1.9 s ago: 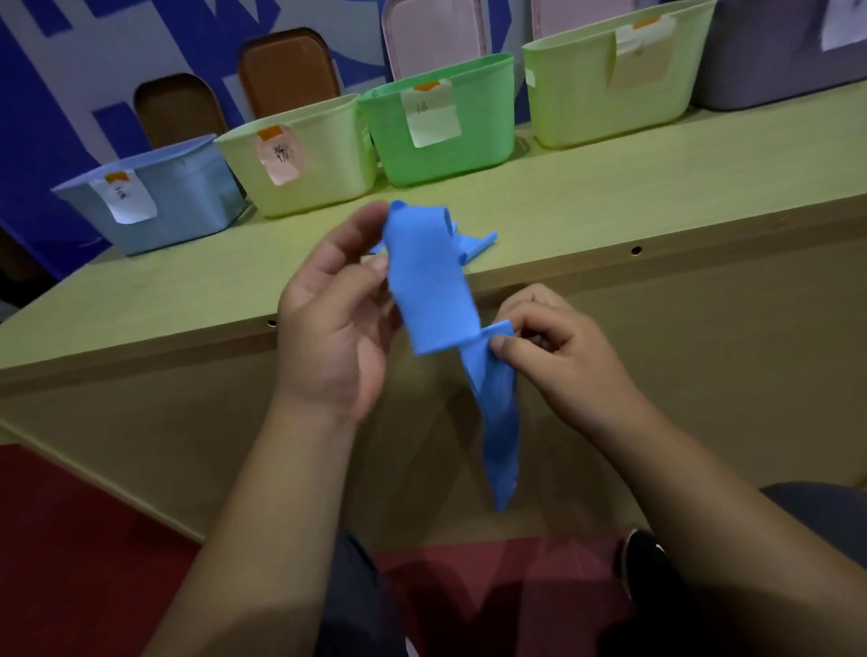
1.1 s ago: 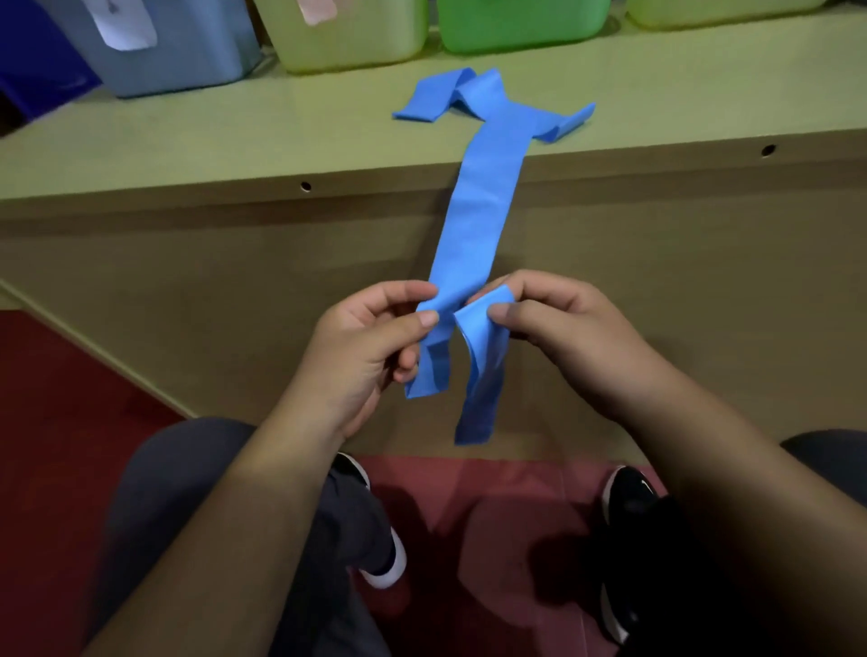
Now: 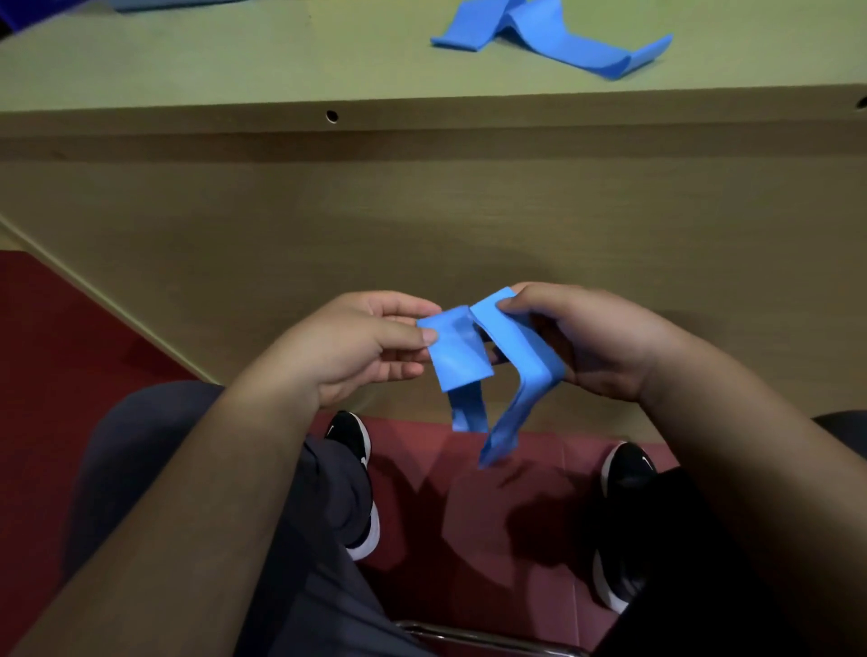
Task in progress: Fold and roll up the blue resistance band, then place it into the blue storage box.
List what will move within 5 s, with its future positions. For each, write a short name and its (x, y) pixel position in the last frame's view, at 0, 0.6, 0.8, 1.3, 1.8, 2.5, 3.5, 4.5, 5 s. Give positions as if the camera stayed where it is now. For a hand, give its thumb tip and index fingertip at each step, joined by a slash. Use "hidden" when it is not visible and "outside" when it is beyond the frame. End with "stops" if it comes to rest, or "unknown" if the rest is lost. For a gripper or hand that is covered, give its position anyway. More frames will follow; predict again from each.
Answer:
blue resistance band: (528, 363) (544, 351) (549, 346) (540, 339) (522, 331) (525, 310) (562, 362) (543, 347) (510, 349)
blue resistance band: (458, 355) (478, 335) (488, 310) (469, 317) (470, 332) (474, 302) (472, 334) (485, 329) (475, 332)
left hand: (433, 341)/(439, 319) (455, 345)/(472, 306) (459, 337)/(472, 300) (455, 300)/(471, 297) (461, 294)/(467, 296) (439, 291)/(450, 280) (463, 318)/(417, 326) (448, 298)/(484, 284) (461, 280)/(477, 274)
right hand: (504, 311)/(485, 319) (519, 297)/(500, 303) (527, 281)/(510, 286) (529, 274)/(507, 285) (514, 284)/(512, 293) (532, 265)/(538, 285) (528, 330)/(531, 348) (516, 298)/(519, 307) (501, 305)/(504, 318)

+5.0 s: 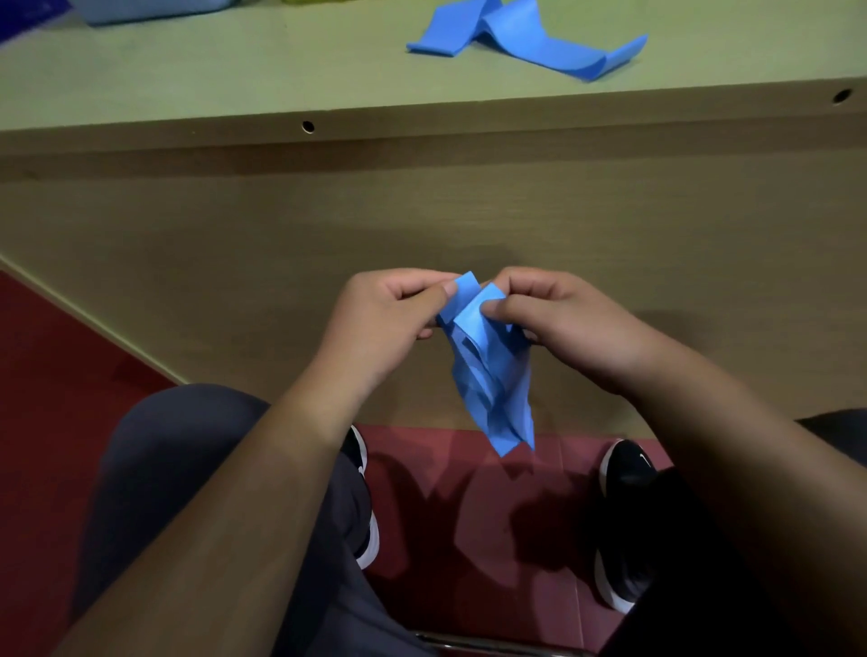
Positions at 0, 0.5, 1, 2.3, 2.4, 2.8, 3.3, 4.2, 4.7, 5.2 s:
blue resistance band: (499, 355) (479, 343) (502, 369) (456, 329) (447, 325) (462, 328) (459, 324) (467, 335) stops
blue resistance band: (463, 339) (448, 312) (477, 292) hidden hidden hidden hidden (448, 381) (453, 388) (443, 371)
left hand: (447, 287)/(462, 280) (442, 289)/(457, 287) (456, 300)/(472, 296) (446, 280)/(463, 272) (441, 277)/(457, 267) (442, 275)/(458, 264) (442, 276)/(454, 264) (429, 266)/(444, 259) stops
right hand: (488, 310)/(491, 324) (486, 321)/(484, 330) (477, 312)/(479, 324) (468, 312)/(477, 299) (462, 325)/(466, 296) (447, 342)/(454, 297) (454, 341)/(459, 315) (460, 307)/(473, 317) (453, 311)/(464, 322) (454, 312)/(476, 328)

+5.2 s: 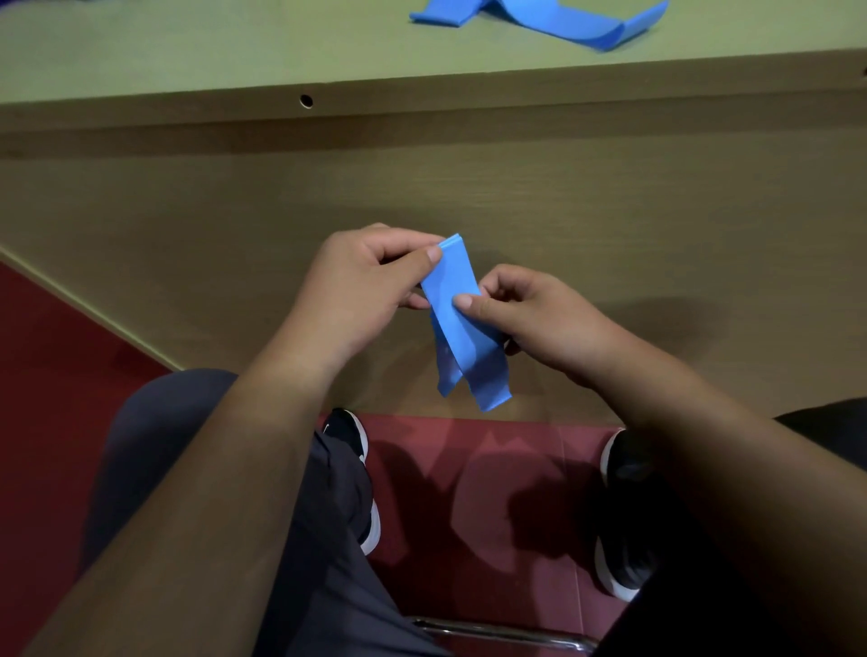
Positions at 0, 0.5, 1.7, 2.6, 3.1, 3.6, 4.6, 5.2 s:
blue resistance band: (469, 325) (467, 330) (461, 335) (495, 321) (574, 256) (652, 210) (601, 333) (538, 357)
blue resistance band: (539, 15) (539, 15) (539, 15) (539, 15) (539, 15) (552, 30) (499, 367) (489, 306)
left hand: (428, 253)/(442, 242) (426, 258)/(441, 251) (437, 266)/(455, 257) (469, 226)/(494, 218) (578, 26)/(590, 20) (594, 22)/(636, 2) (464, 350)/(479, 356) (460, 273)/(472, 271)
right hand: (459, 298)/(482, 315) (457, 299)/(480, 307) (459, 310)/(477, 311) (494, 248)/(492, 261) (598, 148)/(590, 175) (696, 96)/(677, 117) (588, 247)/(598, 269) (530, 287)/(527, 304)

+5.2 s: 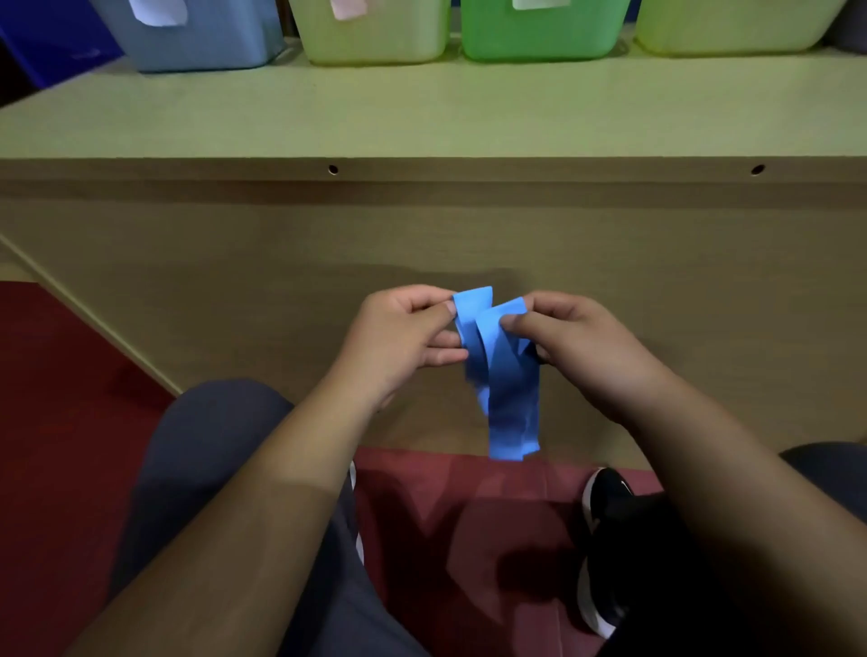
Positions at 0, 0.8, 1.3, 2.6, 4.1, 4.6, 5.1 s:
blue resistance band: (512, 379) (512, 370) (520, 377) (555, 387) (479, 390) (486, 389) (492, 400)
blue resistance band: (474, 339) (483, 330) (466, 348) (469, 346) (440, 401) (462, 387) (472, 431)
left hand: (449, 308)/(459, 306) (461, 300)/(474, 299) (446, 321)/(466, 281) (450, 361)/(447, 325) (462, 330)/(461, 329) (471, 334)/(470, 333) (468, 336)/(471, 335)
right hand: (506, 321)/(504, 334) (510, 314)/(516, 326) (523, 314)/(516, 323) (530, 307)/(521, 315) (476, 352)/(476, 364) stops

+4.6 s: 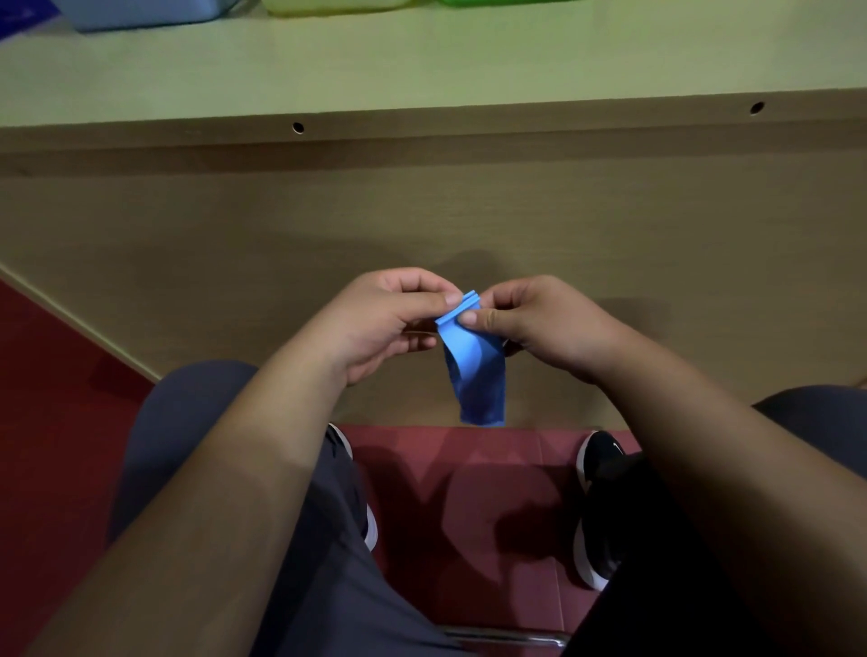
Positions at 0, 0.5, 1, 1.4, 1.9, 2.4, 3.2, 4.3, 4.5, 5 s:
blue resistance band: (477, 359) (483, 370) (474, 361) (455, 334) (480, 313) (484, 321) (484, 307) (496, 320) (493, 320) (487, 306)
blue resistance band: (452, 359) (464, 403) (441, 375) (432, 370) hidden hidden hidden hidden hidden hidden
left hand: (459, 303)/(457, 301) (455, 305)/(458, 304) (444, 318)/(461, 300) (451, 290)/(428, 270) (456, 300)/(451, 290) (459, 292)/(459, 293) (465, 295)/(456, 295) (482, 304)/(474, 287) (476, 300)/(464, 294) (472, 291)/(457, 291)
right hand: (464, 318)/(468, 330) (464, 315)/(472, 333) (463, 310)/(477, 305) (472, 283)/(474, 284) (496, 262)/(492, 266) (495, 258)/(491, 258) (510, 246)/(505, 252) (512, 245)/(507, 248) (509, 246)/(506, 247) (505, 242)/(506, 253)

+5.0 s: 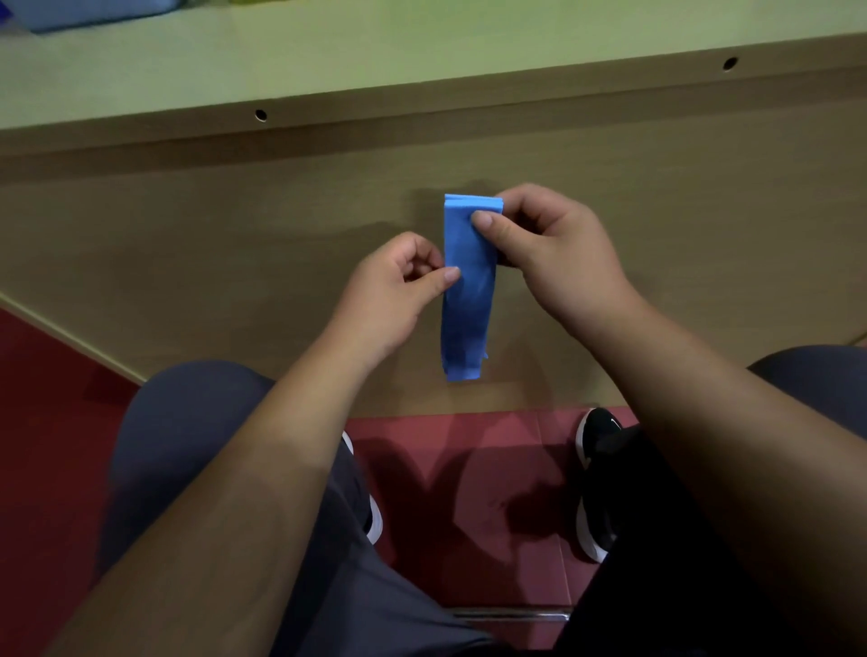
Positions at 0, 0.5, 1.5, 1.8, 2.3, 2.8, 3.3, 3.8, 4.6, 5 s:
blue resistance band: (469, 287) (472, 285) (467, 293) (462, 291) (452, 299) (459, 300) (452, 310) (456, 313) (439, 309) (460, 306)
left hand: (453, 273)/(438, 274) (453, 270)/(453, 266) (445, 221)/(448, 213) (441, 206)/(443, 215) (438, 225)/(439, 225) (436, 236)/(436, 226) (435, 256)/(433, 233) (440, 274)/(436, 242) (437, 257)/(431, 234) (436, 262)/(432, 231)
right hand: (482, 220)/(483, 232) (488, 212)/(486, 222) (473, 226)/(468, 230) (471, 218)/(471, 214) (464, 214)/(463, 226) (463, 228)/(458, 225) (463, 244)/(456, 233) (468, 268)/(470, 253) (470, 250)/(461, 235) (461, 244)/(458, 231)

